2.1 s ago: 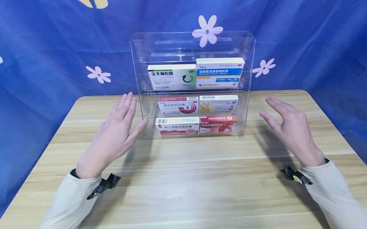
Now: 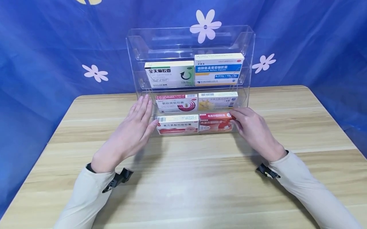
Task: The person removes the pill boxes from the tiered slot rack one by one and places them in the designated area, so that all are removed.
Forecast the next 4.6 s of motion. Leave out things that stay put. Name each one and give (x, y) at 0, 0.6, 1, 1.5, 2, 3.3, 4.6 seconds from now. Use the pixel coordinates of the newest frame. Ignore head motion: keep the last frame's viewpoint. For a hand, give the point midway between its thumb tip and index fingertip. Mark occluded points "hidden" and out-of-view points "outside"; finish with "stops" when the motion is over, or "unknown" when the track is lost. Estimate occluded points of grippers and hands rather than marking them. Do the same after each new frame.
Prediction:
red ibuprofen pill box: (217, 123) (217, 122) (222, 119) (223, 120) (229, 111) (222, 148) (219, 143)
right hand: (222, 116) (225, 117) (229, 114) (231, 116) (239, 107) (225, 139) (227, 135)

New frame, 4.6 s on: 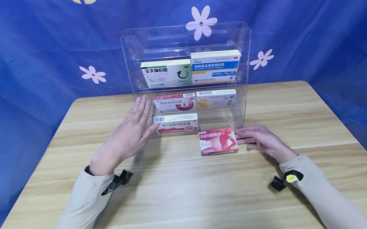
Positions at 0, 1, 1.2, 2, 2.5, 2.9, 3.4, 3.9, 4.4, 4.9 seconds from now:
right hand: (227, 133) (229, 127) (225, 125) (207, 122) (194, 118) (186, 119) (184, 120) (185, 119) (186, 116) (191, 116)

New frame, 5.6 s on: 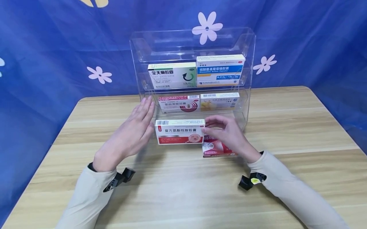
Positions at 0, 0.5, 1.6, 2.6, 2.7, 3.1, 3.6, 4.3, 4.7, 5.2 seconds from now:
white pill box with red band: (180, 132) (178, 143) (180, 144) stops
white and yellow pill box: (220, 102) (220, 102) (220, 102) (220, 102) (220, 102) (220, 102) (220, 102) (220, 102) (220, 102) (235, 89)
right hand: (194, 126) (190, 135) (190, 133) (164, 152) (164, 152) (170, 149) (180, 127) (226, 92) (225, 95) (244, 81)

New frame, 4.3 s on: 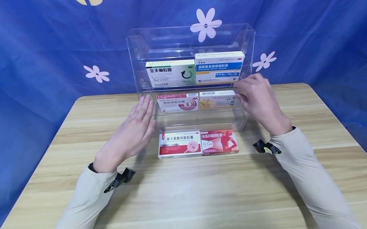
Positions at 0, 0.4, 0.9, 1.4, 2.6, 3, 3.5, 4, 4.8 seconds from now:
white and yellow pill box: (218, 100) (219, 100) (234, 87) (236, 103) (226, 165) stops
right hand: (226, 90) (225, 93) (244, 78) (248, 96) (229, 153) (231, 151) (232, 150) (232, 146) (202, 101)

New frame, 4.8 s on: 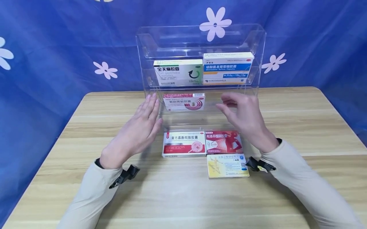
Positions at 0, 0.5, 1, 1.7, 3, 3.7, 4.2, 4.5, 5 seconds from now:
white pill box with magenta swirl: (184, 102) (184, 102) (183, 101) (198, 102) (188, 166) stops
right hand: (209, 102) (196, 98) (192, 97) (210, 102) (193, 158) (200, 148) (218, 118) (232, 93) (239, 57)

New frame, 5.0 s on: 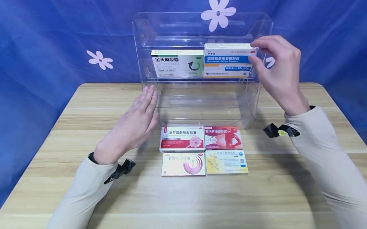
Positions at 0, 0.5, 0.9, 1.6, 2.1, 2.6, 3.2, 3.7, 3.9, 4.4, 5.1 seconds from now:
blue and white glucosamine box: (229, 61) (230, 61) (229, 61) (232, 60) (238, 52) (245, 36) (244, 72) (236, 129) (229, 144) (234, 170) (239, 192)
right hand: (243, 49) (243, 45) (240, 46) (245, 49) (254, 42) (265, 33) (266, 71) (252, 121) (244, 133) (244, 153) (248, 176)

